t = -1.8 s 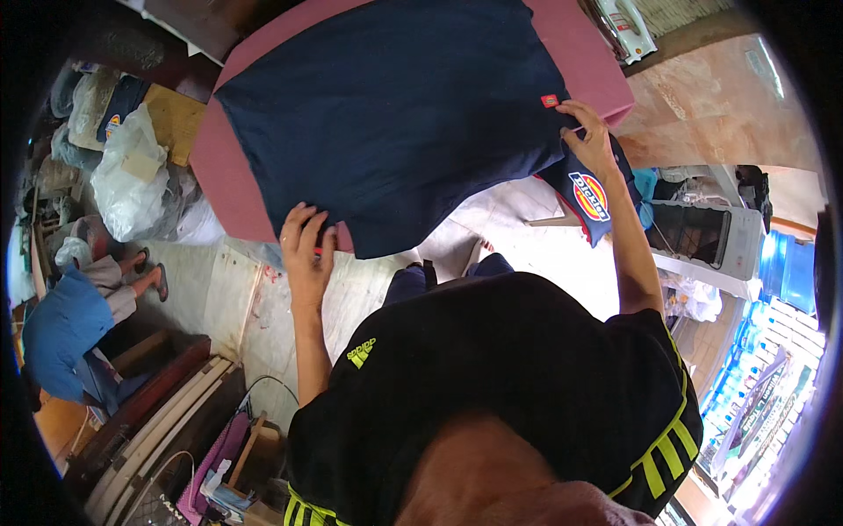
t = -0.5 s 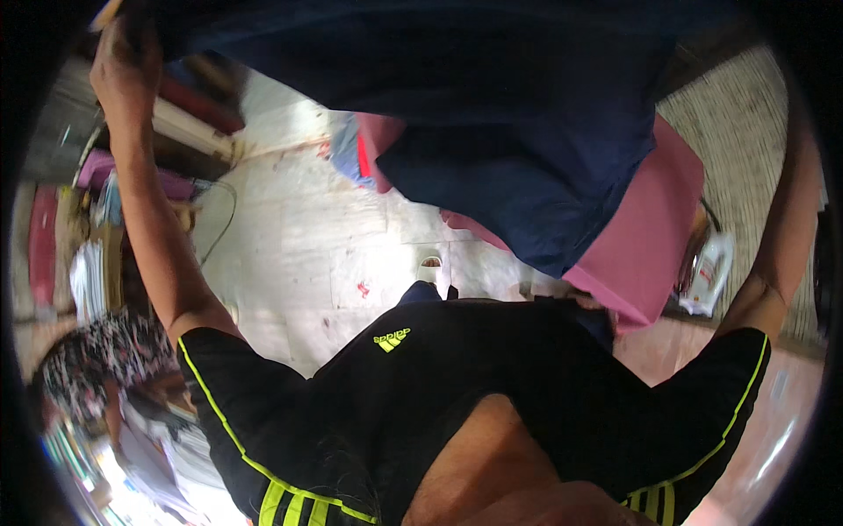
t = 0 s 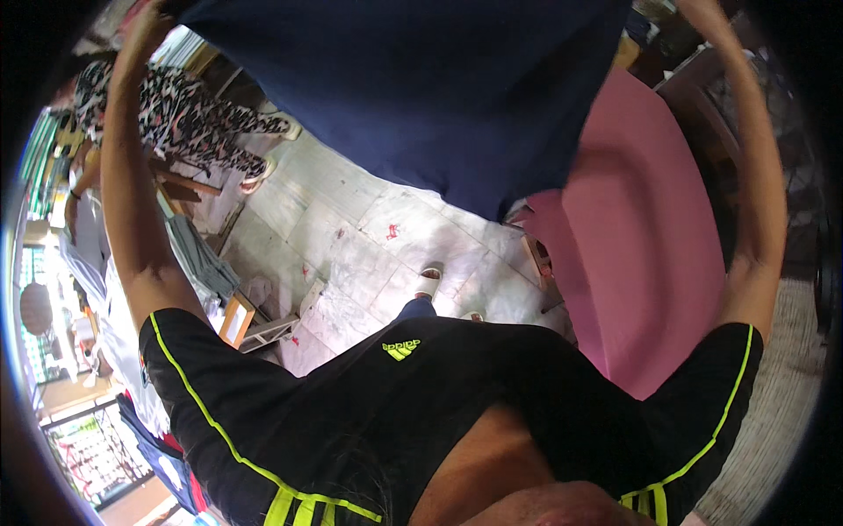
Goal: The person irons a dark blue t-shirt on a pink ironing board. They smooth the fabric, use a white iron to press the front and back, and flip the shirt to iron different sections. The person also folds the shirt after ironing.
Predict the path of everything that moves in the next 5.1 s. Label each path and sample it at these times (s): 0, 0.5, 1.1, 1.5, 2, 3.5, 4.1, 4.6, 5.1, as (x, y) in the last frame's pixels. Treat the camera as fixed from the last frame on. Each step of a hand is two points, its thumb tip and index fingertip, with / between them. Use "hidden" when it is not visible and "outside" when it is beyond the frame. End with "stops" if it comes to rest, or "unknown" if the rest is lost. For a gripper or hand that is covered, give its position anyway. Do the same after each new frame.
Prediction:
dark blue sleeveless Dickies t-shirt: (428, 79) (289, 41) (395, 172) (406, 52) (609, 179) (645, 263) (652, 238) (651, 223) (634, 198)

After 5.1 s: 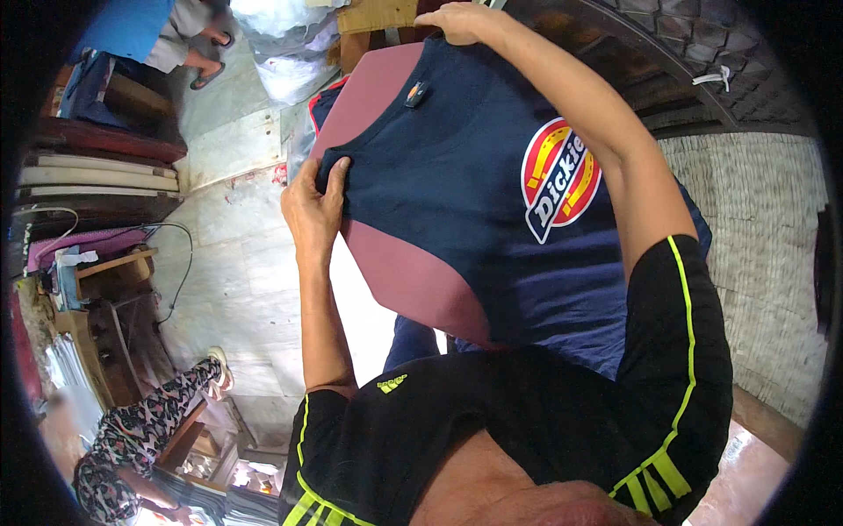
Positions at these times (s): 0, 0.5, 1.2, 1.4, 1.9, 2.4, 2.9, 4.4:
dark blue sleeveless Dickies t-shirt: (520, 217) (523, 222) (528, 257) (529, 243) (560, 244) (570, 211) (528, 232) (535, 233)
left hand: (345, 159)/(329, 176) (326, 141)/(312, 155) (492, 311)/(504, 281) (471, 312)/(479, 301) (481, 308)/(474, 299) (660, 293)/(678, 271) (639, 236)/(659, 216) (511, 89)/(501, 54)
right hand: (447, 36)/(428, 27) (441, 6)/outside (631, 291)/(652, 278) (587, 300)/(612, 280) (613, 363)/(638, 354) (618, 377)/(627, 371) (653, 293)/(667, 280) (606, 153)/(626, 129)

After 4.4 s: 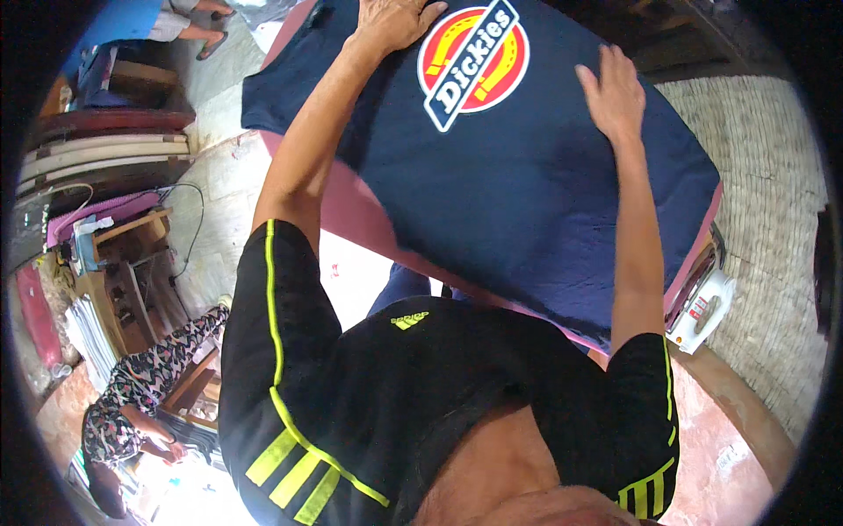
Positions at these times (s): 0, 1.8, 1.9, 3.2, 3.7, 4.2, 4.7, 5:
white clothes iron: (702, 309) (702, 309) (702, 309) (584, 276) (592, 122) (645, 168) (633, 228) (649, 265)
left hand: (446, 12)/outside (581, 292)/(608, 256) (582, 296)/(608, 261) (469, 200)/(446, 150) (463, 208)/(442, 160) (458, 214)/(441, 166) (451, 211)/(432, 165) (449, 205)/(432, 161)
right hand: (573, 71)/(599, 48) (620, 240)/(650, 227) (607, 257)/(636, 241) (599, 258)/(611, 254) (597, 73)/(616, 80) (657, 155)/(670, 141) (639, 223)/(653, 213) (654, 268)/(668, 251)

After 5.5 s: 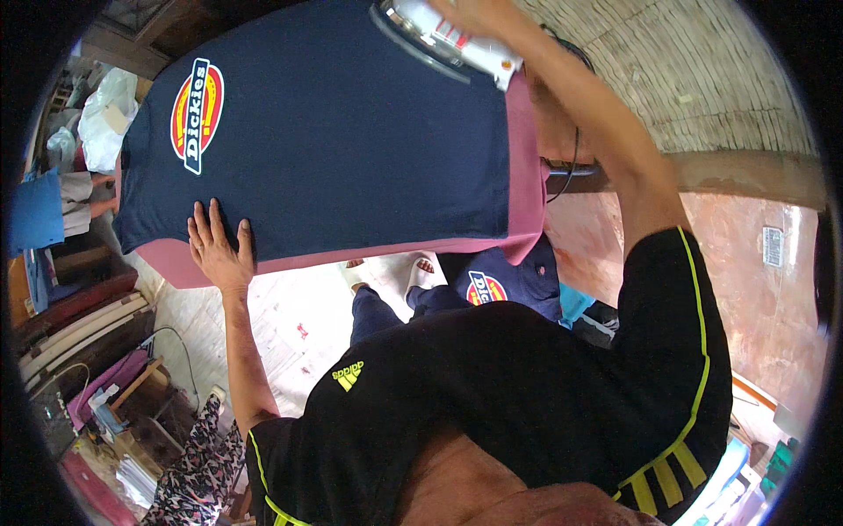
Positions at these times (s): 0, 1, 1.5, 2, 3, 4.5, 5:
dark blue sleeveless Dickies t-shirt: (303, 138) (303, 138) (303, 138) (303, 138) (303, 138) (311, 125) (319, 117)
white clothes iron: (445, 37) (396, 87) (303, 24) (269, 200) (253, 260) (156, 241) (167, 230)
left hand: (243, 221)/(212, 199) (252, 223)/(218, 203) (259, 216)/(225, 195) (225, 235)/(199, 223) (223, 253)/(221, 253) (141, 213)/(148, 216) (138, 212)/(143, 213)
right hand: outside (377, 65)/(403, 50) outside (259, 186)/(275, 161) (222, 246)/(247, 221) (147, 235)/(164, 214) (157, 218)/(166, 200)

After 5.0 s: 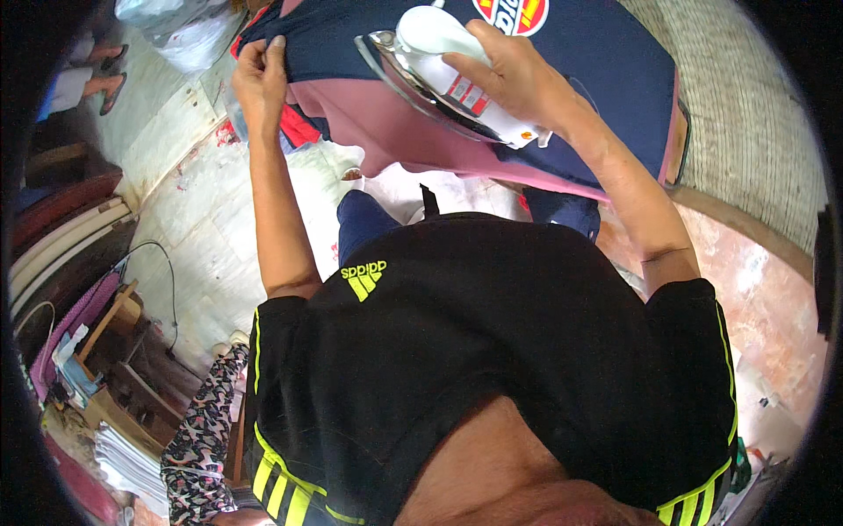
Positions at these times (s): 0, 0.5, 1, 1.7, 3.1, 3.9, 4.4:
dark blue sleeveless Dickies t-shirt: (527, 59) (492, 65) stops
white clothes iron: (454, 82) (544, 157) (563, 135) (594, 125) (665, 89) (666, 119) (651, 154)
left hand: (280, 38)/(277, 44) (435, 46)/(416, 12) (426, 51)/(409, 14) (418, 35)/outside (569, 166)/(573, 122) (591, 190)/(591, 157) (596, 193)/(594, 160)
right hand: (447, 59)/(461, 47) (556, 147)/(566, 145) (586, 118)/(586, 125) (614, 108)/(615, 105) (678, 63)/(676, 58) (676, 107)/(678, 97) (669, 130)/(668, 124)

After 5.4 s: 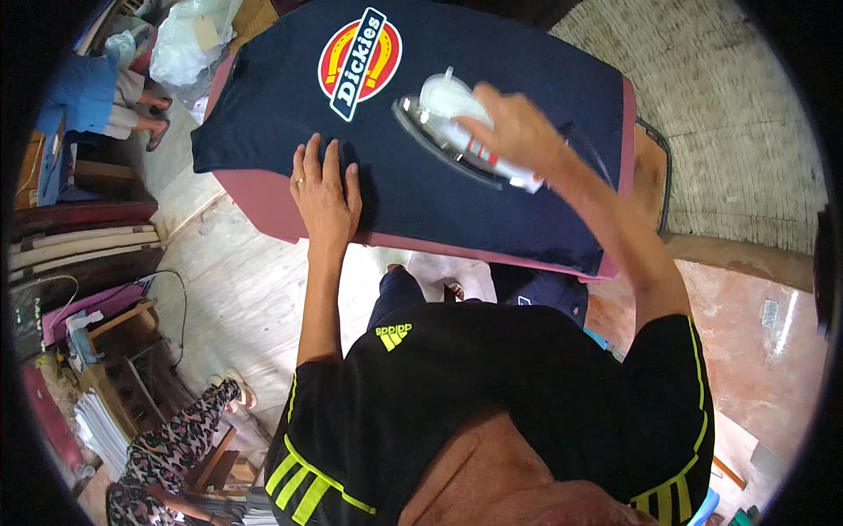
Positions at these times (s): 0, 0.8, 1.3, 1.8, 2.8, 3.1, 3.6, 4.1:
dark blue sleeveless Dickies t-shirt: (408, 138) (408, 138) (408, 138) (408, 138) (471, 146) (526, 144) (475, 154) (475, 154)
white clothes iron: (464, 131) (540, 92) (507, 263) (657, 212) (660, 205) stops
left hand: (351, 165)/(335, 142) (343, 160)/(329, 135) (342, 148)/(329, 124) (329, 146)/(316, 124) (592, 201)/(605, 204) (617, 197)/(630, 200) (548, 180)/(552, 151) (399, 180)/(389, 148)
right hand: (458, 122)/(479, 112) (512, 32)/(522, 26) (501, 291)/(513, 261) (675, 186)/(673, 199) (616, 235)/(622, 226) (588, 197)/(581, 180) (589, 231)/(579, 210) (603, 277)/(604, 249)

